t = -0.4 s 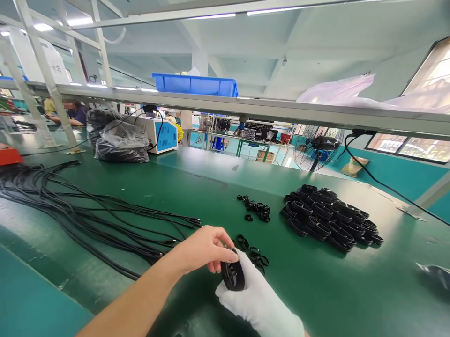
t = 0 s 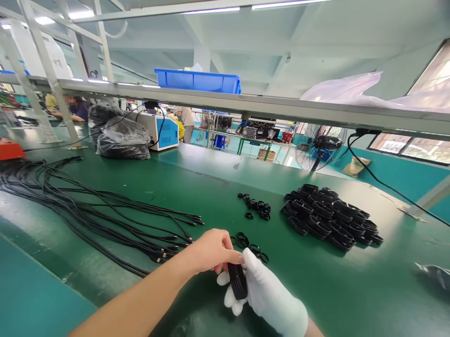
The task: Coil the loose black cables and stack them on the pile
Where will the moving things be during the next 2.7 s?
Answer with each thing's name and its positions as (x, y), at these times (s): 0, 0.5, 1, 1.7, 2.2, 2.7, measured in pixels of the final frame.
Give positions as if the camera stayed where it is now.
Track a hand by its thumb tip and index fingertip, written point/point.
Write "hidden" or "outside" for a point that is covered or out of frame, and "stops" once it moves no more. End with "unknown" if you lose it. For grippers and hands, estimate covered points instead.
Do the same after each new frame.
coiled black cable: (238, 280) (239, 262) (239, 265) (232, 268) stops
left hand: (244, 259)/(230, 256) (230, 275)/(234, 274) (223, 255)/(234, 244) (228, 249)/(238, 245) (234, 261)/(230, 268) (223, 256)/(228, 256)
right hand: (238, 256)/(223, 270) (234, 286)/(227, 249) (238, 285)/(226, 261) (245, 252)/(218, 265) (233, 266)/(221, 257) (229, 284)/(222, 262)

